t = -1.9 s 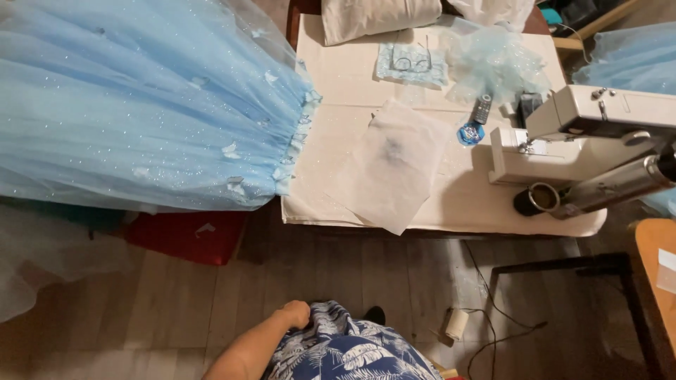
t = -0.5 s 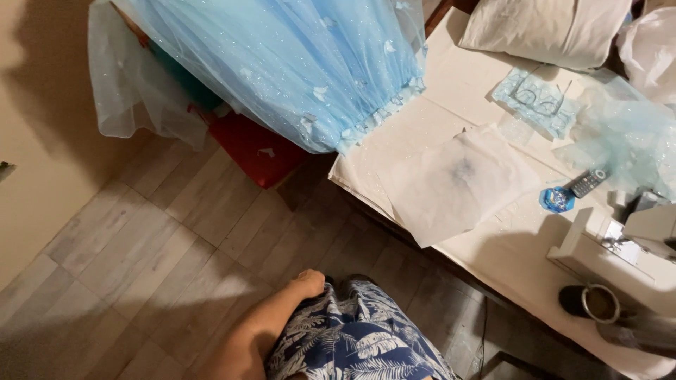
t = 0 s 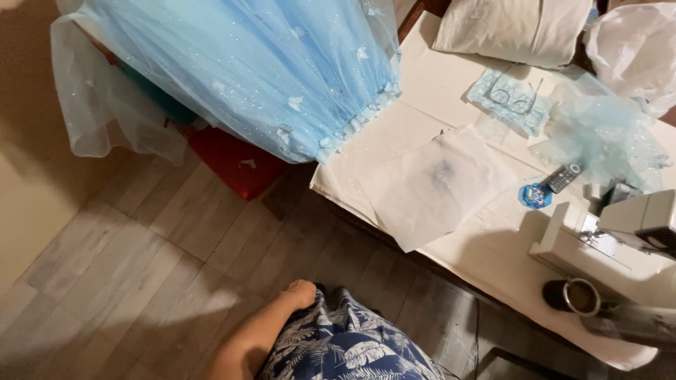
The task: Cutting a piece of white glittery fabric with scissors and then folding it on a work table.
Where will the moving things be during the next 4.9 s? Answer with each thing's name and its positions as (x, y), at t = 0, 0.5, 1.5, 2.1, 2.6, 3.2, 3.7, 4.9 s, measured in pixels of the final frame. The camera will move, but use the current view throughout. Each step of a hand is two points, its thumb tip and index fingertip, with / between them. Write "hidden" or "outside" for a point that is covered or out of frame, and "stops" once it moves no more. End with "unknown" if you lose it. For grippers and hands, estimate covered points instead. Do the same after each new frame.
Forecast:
white translucent sheet: (438, 187) (438, 187) (438, 187) (438, 187) (438, 187) (438, 187) (439, 187) (529, 228)
left hand: (314, 296)/(311, 300) (323, 271)/(325, 273) (289, 128)/(291, 124) (299, 116)/(293, 121) (299, 95)/(289, 94) (305, 84)/(303, 87) (323, 89)/(324, 89) (471, 203)/(470, 199)

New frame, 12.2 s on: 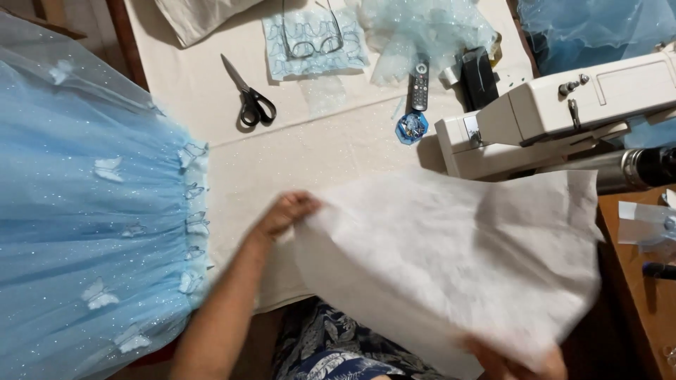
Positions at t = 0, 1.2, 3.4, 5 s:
white translucent sheet: (449, 259) (319, 202) (333, 195) (333, 195)
large pale glittery tulle piece: (428, 32) (428, 32) outside hidden
left hand: (318, 205)/(322, 206) (257, 235)/(249, 236) (306, 185)/(288, 175) unknown
right hand: (473, 333)/(481, 324) (414, 219)/(419, 219) outside unknown

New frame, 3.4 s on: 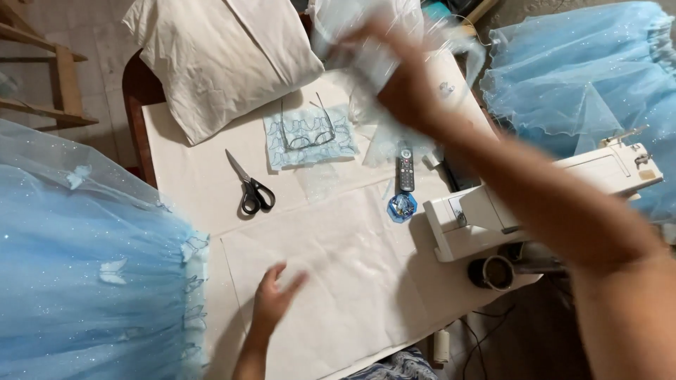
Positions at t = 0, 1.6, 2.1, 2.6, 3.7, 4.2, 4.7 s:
large pale glittery tulle piece: (386, 74) hidden hidden (368, 90) hidden hidden (405, 120)
pale blue glittery tulle scrap: hidden hidden (275, 291) (275, 284) (267, 266) (253, 225) (264, 228)

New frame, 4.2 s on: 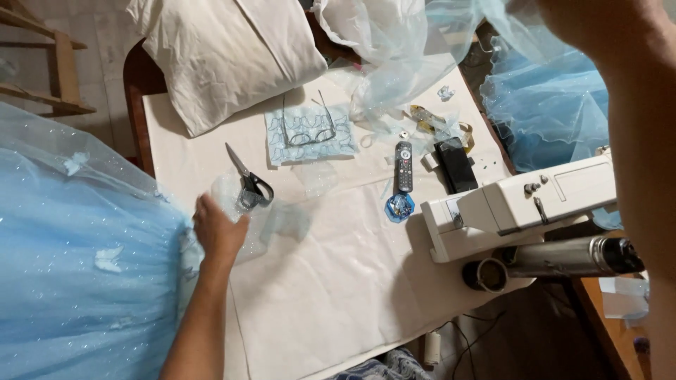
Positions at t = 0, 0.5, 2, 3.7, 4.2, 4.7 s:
large pale glittery tulle piece: hidden (414, 122) (324, 127) (384, 288) (365, 303) (327, 334)
small pale blue tulle scrap: hidden hidden hidden (227, 146) (245, 229) (245, 229)
small sheer tulle scrap: hidden hidden hidden hidden (381, 128) (344, 143)
left hand: (248, 218)/(208, 196) (306, 159)/(298, 159) (253, 89)/(254, 88) (297, 300)/(296, 306) unknown

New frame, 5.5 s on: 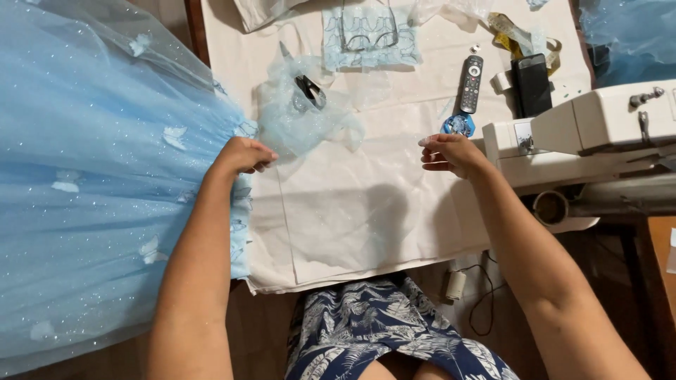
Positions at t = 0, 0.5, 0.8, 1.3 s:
large pale glittery tulle piece: (354, 206) (348, 196) (347, 190) (450, 154)
left hand: (274, 157)/(274, 155) (273, 141)/(273, 146) (270, 137)/(271, 143) (288, 218)/(291, 210)
right hand: (424, 141)/(421, 145) (432, 132)/(427, 139) (432, 129)/(427, 136) (601, 170)/(569, 177)

